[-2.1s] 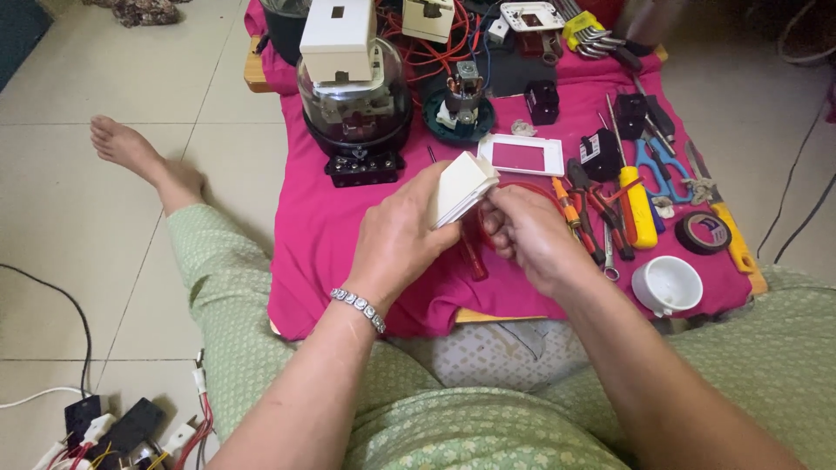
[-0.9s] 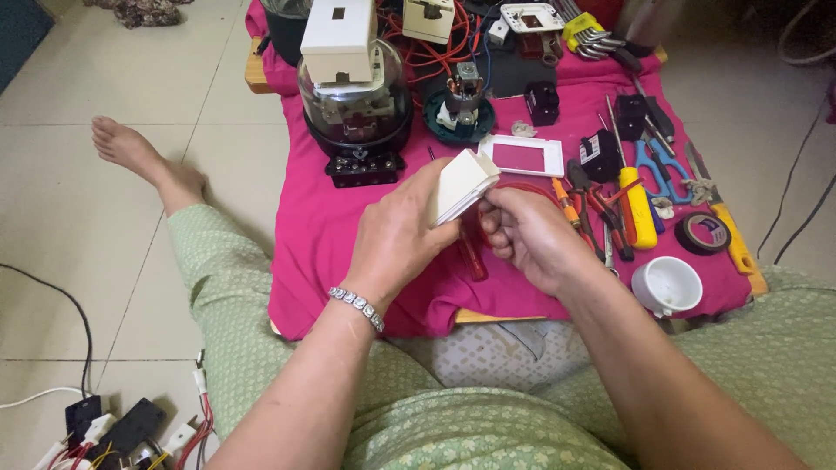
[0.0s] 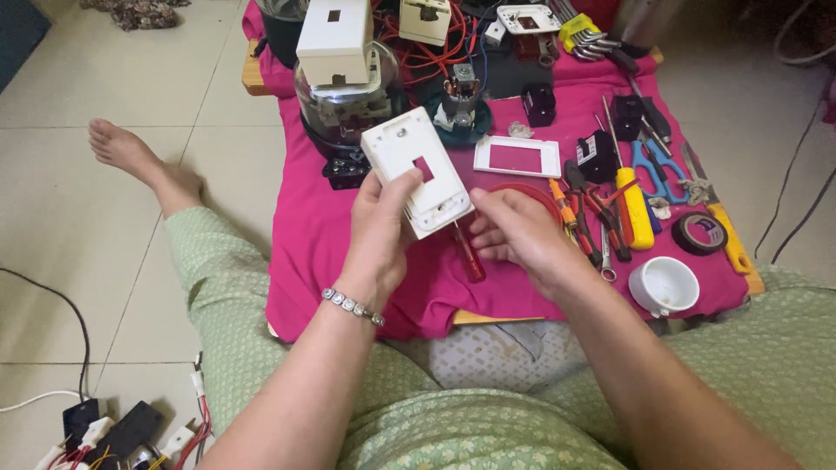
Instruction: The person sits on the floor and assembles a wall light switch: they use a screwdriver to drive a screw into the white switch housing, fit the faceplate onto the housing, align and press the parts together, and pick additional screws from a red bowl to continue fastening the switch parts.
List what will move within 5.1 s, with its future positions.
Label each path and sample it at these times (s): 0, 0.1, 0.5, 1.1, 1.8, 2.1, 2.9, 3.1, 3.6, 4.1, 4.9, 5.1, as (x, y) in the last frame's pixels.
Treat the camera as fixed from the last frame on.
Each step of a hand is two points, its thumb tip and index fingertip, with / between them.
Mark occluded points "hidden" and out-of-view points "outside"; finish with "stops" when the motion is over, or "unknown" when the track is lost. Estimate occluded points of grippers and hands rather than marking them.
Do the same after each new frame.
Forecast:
white switch housing with faceplate: (418, 172) (408, 172) (408, 169) (436, 163) (462, 205) (456, 255) (442, 214) (438, 214) (436, 215) (436, 216) (425, 215) (418, 226)
small metal screw: (441, 206) (436, 203) (440, 189) (479, 170) (442, 249) (425, 286) (440, 256) (439, 257) (440, 257) (440, 258) (430, 254) (422, 261)
left hand: (417, 172)/(401, 162) (407, 166)/(396, 161) (402, 161)/(391, 161) (439, 168)/(410, 158) (424, 172)/(381, 147) (480, 272)/(461, 221) (469, 206)/(439, 197) (464, 202)/(436, 191) (460, 201)/(435, 194) (455, 201)/(431, 193) (440, 199)/(420, 194) (435, 209)/(415, 211)
right hand: (473, 190)/(475, 208) (465, 193)/(466, 204) (437, 203)/(441, 204) (459, 187)/(467, 170) (491, 213)/(489, 180) (487, 255)/(469, 208) (456, 216)/(460, 194) (449, 221)/(459, 192) (448, 221)/(464, 189) (447, 222)/(462, 190) (492, 192)/(501, 178) (554, 199)/(558, 190)

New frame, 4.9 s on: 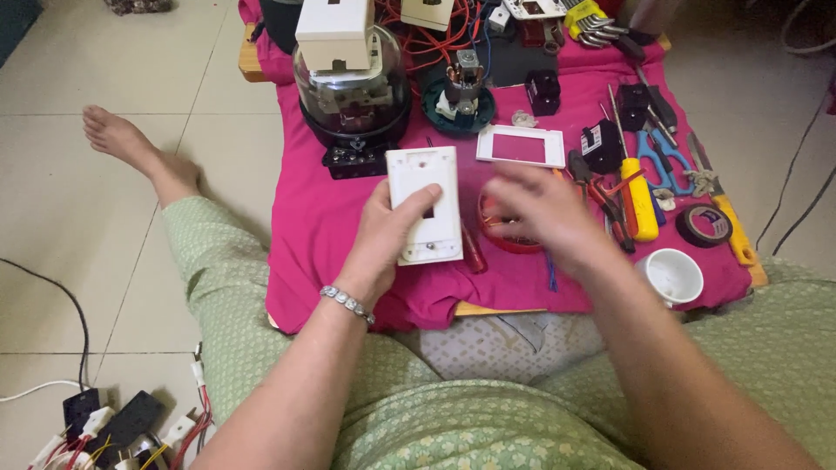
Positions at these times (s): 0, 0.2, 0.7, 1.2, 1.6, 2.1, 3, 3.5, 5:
white switch housing with faceplate: (425, 205) (417, 216) (427, 216) (427, 215) (425, 214) (425, 215) (438, 202) (439, 197) (440, 171)
left hand: (440, 189)/(419, 184) (434, 199)/(414, 202) (443, 198)/(421, 204) (444, 198)/(422, 207) (444, 196)/(422, 206) (444, 199)/(422, 207) (471, 207)/(436, 187) (466, 204)/(430, 177) (460, 193)/(422, 164)
right hand: (493, 182)/(502, 168) (556, 190)/(560, 181) (549, 225)/(539, 218) (559, 218)/(544, 207) (544, 202)/(536, 191) (503, 191)/(500, 187) (462, 182)/(461, 168) (465, 180)/(467, 171) (477, 170)/(473, 172)

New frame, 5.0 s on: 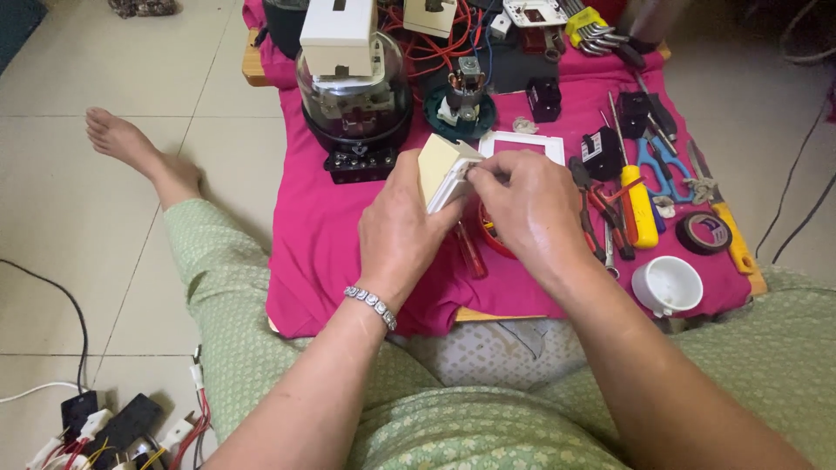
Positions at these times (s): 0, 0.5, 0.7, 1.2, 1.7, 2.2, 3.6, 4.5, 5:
white switch housing with faceplate: (447, 175) (444, 176) (443, 176) (446, 175) (438, 175) (444, 175) (431, 207) (438, 209) (438, 210)
left hand: (467, 197)/(429, 168) (467, 199)/(424, 164) (467, 202)/(426, 163) (468, 203)/(431, 165) (464, 196)/(419, 161) (471, 198)/(427, 159) (444, 188)/(423, 193) (459, 193)/(436, 198) (457, 193)/(434, 199)
right hand: (483, 174)/(479, 177) (476, 178)/(474, 172) (473, 174)/(475, 171) (476, 177)/(479, 179) (478, 172)/(479, 162) (489, 156)/(484, 161) (566, 200)/(561, 191) (541, 212)/(514, 207) (524, 216)/(497, 213)

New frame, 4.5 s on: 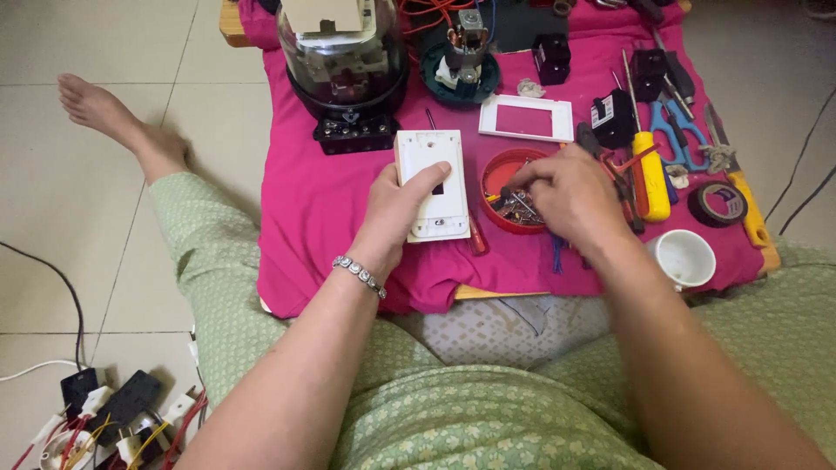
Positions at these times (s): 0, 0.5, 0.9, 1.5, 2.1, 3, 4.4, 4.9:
white switch housing with faceplate: (432, 185) (432, 187) (431, 186) (432, 185) (432, 185) (431, 185) (444, 169) (441, 167)
left hand: (455, 169)/(431, 174) (453, 169)/(429, 175) (452, 167)/(429, 174) (453, 168)/(430, 175) (454, 168)/(430, 176) (454, 169)/(429, 175) (477, 174)/(431, 151) (474, 176)/(430, 148)
right hand: (543, 188)/(514, 183) (525, 192)/(496, 189) (586, 170)/(558, 166) (572, 181)/(543, 181) (555, 183)/(522, 179) (495, 185)/(494, 178) (470, 144)/(473, 141) (469, 143)/(472, 140)

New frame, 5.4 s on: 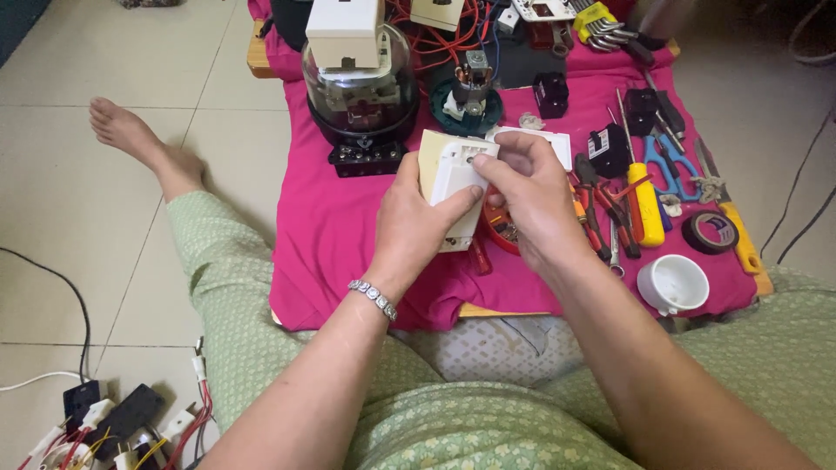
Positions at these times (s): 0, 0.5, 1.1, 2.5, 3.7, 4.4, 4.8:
white switch housing with faceplate: (453, 185) (452, 186) (450, 191) (454, 208) (440, 205) stops
small metal screw: (470, 159) (467, 160) (464, 160) hidden (435, 165) stops
left hand: (482, 196)/(440, 167) (479, 196)/(437, 168) (478, 197)/(439, 175) (488, 204)/(458, 188) (453, 186)/(433, 182) stops
right hand: (475, 161)/(498, 141) (469, 158)/(490, 138) (469, 157)/(489, 141) (464, 170)/(486, 155) (442, 201)/(468, 175) (446, 211)/(467, 175) (447, 210)/(469, 176)

